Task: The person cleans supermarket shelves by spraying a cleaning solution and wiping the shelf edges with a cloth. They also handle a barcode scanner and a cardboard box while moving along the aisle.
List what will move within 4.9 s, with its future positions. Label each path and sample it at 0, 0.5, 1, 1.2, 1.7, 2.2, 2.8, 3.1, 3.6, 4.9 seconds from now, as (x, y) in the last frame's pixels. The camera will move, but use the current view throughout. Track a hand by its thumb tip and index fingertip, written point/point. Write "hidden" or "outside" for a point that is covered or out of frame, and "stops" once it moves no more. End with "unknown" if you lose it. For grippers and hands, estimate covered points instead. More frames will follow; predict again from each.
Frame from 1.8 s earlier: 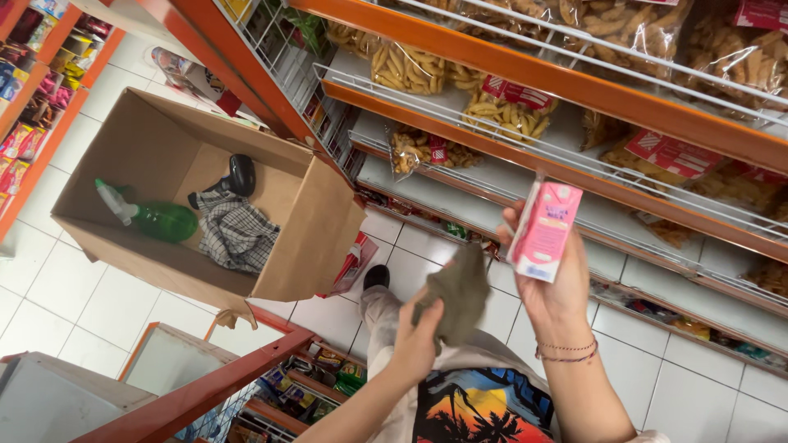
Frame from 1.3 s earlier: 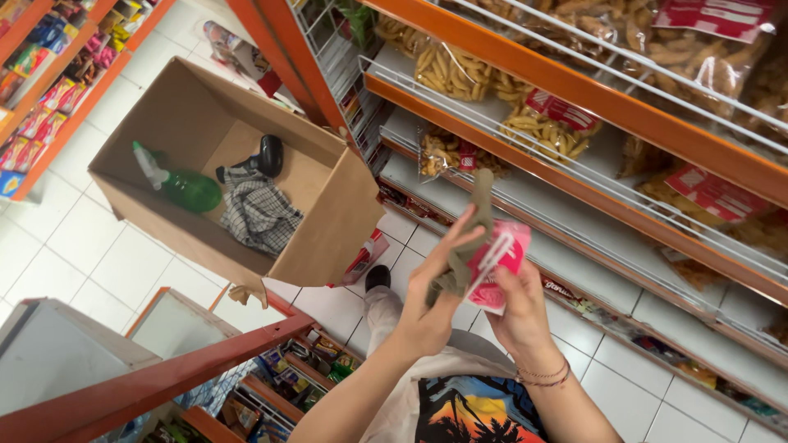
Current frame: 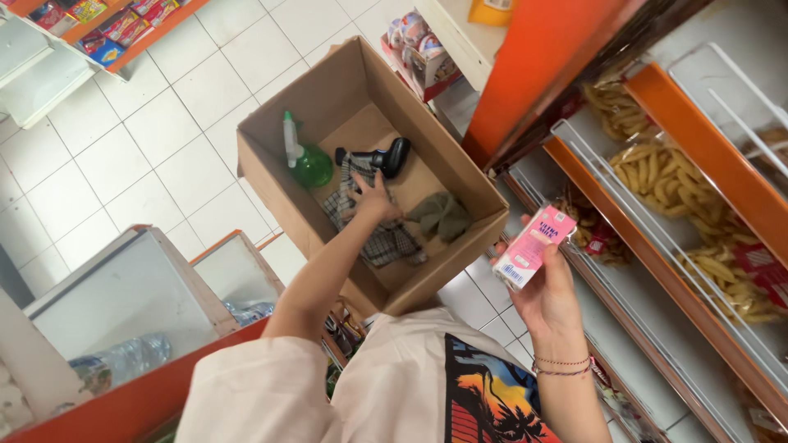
pink Ultra Milk carton: (534, 247) (500, 222) (486, 197) (495, 197) (521, 196) (528, 199) (439, 212) (467, 218) (492, 171) (530, 188)
checkered cloth: (373, 221) (401, 222) (449, 175) (455, 187) (418, 220) (448, 212) (413, 155) (419, 179) (404, 206) (375, 175)
black barcode scanner: (380, 159) (380, 159) (380, 159) (380, 159) (380, 159) (380, 159) (380, 159) (380, 159) (380, 159) (417, 211)
left hand: (402, 217)/(380, 171) (403, 201)/(385, 190) (464, 227)/(452, 159) (467, 253)/(487, 211) (407, 230)/(416, 200) (428, 260)/(465, 218) (396, 200)/(398, 131) (398, 212)/(424, 155) (406, 245)/(423, 208) (395, 254)/(409, 228)
right hand: (554, 244)/(526, 221) (502, 218)/(502, 196) (483, 219)/(502, 179) (482, 216)/(489, 179) (550, 195)/(527, 161) (532, 202)/(534, 178) (446, 223)/(440, 192) (437, 232)/(451, 186) (495, 167)/(513, 132) (534, 190)/(562, 168)

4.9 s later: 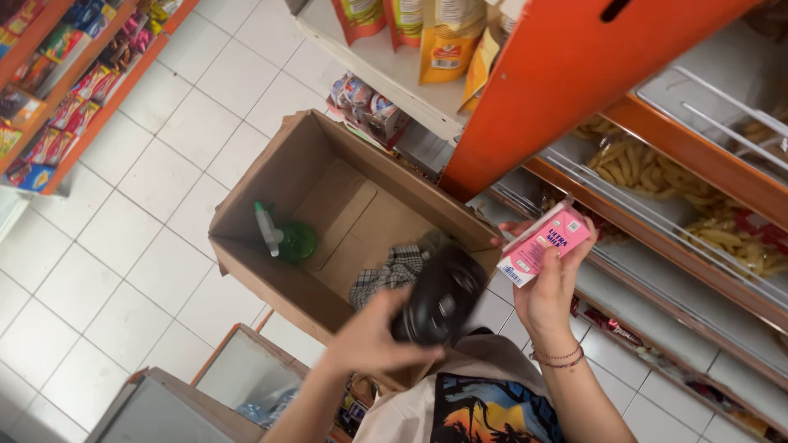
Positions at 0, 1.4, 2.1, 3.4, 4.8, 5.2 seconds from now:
pink Ultra Milk carton: (544, 244) outside hidden hidden outside hidden
black barcode scanner: (440, 298) (721, 246) outside outside (769, 200) (398, 300)
left hand: (436, 357)/(437, 318) (727, 238)/(764, 199) outside outside outside/(746, 112) (432, 341)/(396, 289)
right hand: (552, 250)/(567, 212) outside unknown

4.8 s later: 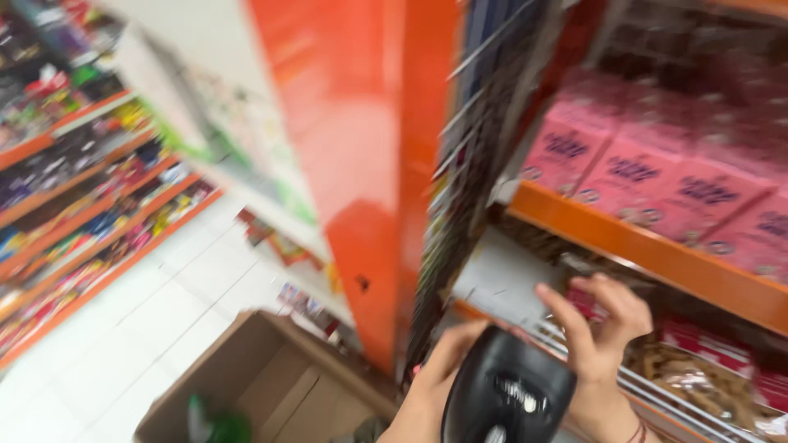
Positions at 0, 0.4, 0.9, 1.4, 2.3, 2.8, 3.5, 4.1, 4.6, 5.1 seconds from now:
black barcode scanner: (507, 391) outside outside outside (221, 410) outside outside outside hidden hidden
green spray bottle: (219, 422) (219, 422) (219, 422) (219, 422) (212, 418) outside outside outside hidden hidden
left hand: (495, 386)/(491, 331) outside outside outside (236, 422)/(219, 432) outside outside outside unknown
right hand: (514, 327)/(542, 290) outside/(348, 440) (358, 439)/(354, 434) outside (313, 441)/(310, 432) outside/(420, 431) outside outside outside unknown

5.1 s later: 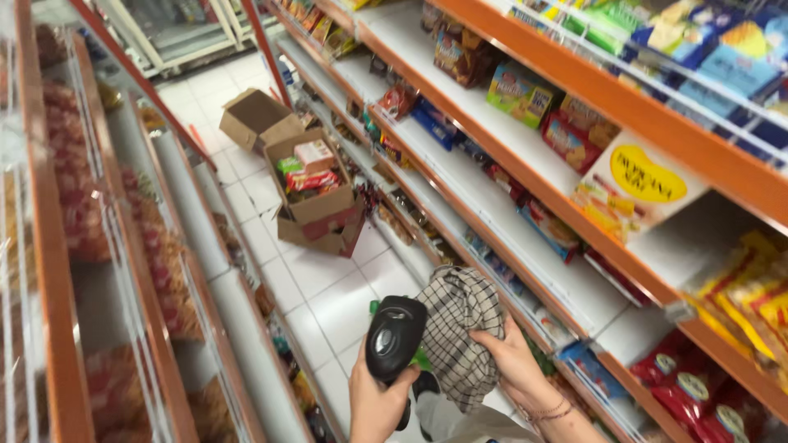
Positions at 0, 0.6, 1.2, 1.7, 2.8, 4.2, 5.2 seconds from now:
olive green cloth: hidden (468, 211) (473, 176) (476, 190) (479, 188) hidden hidden
checkered cloth: (461, 332) (434, 202) (438, 159) (446, 159) stops
black barcode scanner: (394, 338) (399, 214) (409, 162) (425, 163) (416, 132) hidden hidden
green spray bottle: (419, 354) (442, 226) (456, 155) hidden (422, 159) hidden hidden
left hand: (415, 366)/(393, 331) (414, 230)/(406, 220) (416, 171)/(416, 166) (429, 164)/(429, 168) (412, 147)/(413, 128) outside outside
right hand: (476, 333)/(477, 306) (475, 244)/(459, 216) (465, 202)/(463, 176) (455, 195)/(470, 178) (439, 201)/(456, 191) outside outside

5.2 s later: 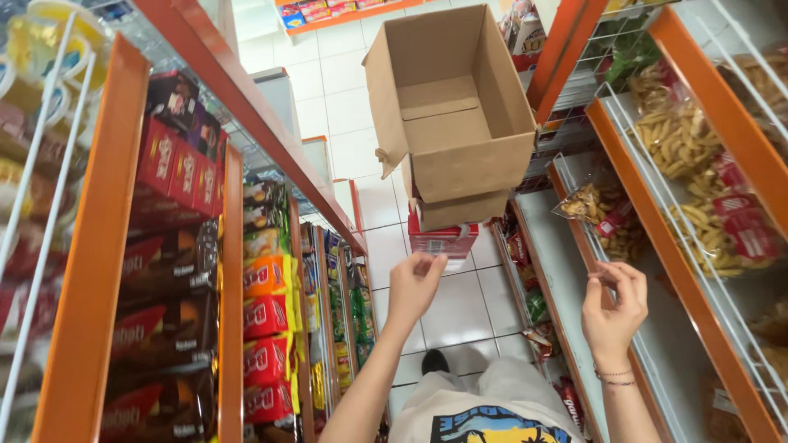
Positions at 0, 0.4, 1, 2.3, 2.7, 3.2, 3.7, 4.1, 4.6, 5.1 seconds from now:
large open cardboard box: (448, 108) (448, 108) (436, 103) (439, 374) (448, 436) outside outside outside outside outside
left hand: (444, 258)/(437, 267) (438, 161)/(444, 183) (408, 181)/(411, 193) outside outside outside outside outside outside outside
right hand: (597, 277)/(599, 264) (550, 191)/(550, 178) (505, 66)/(501, 55) (427, 255)/(416, 252) (388, 328)/(383, 325) outside/(373, 426) outside outside outside outside

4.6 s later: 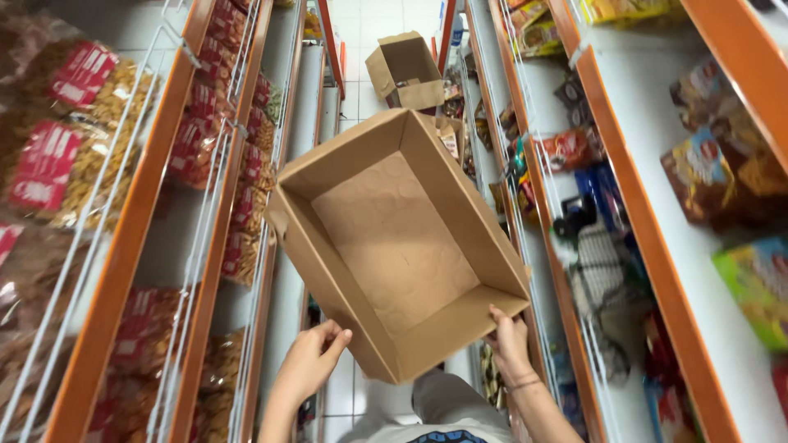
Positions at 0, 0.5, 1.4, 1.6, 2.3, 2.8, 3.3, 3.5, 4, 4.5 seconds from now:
large open cardboard box: (396, 244) (407, 145) (427, 119) (440, 84) hidden hidden hidden hidden hidden hidden
left hand: (349, 332)/(338, 343) (382, 208)/(367, 224) (389, 130)/(368, 134) (423, 100)/(409, 102) outside/(505, 442) outside outside outside unknown
right hand: (494, 308)/(494, 304) (476, 217)/(479, 216) (453, 184)/(454, 189) (463, 199)/(476, 201) outside outside outside outside outside unknown

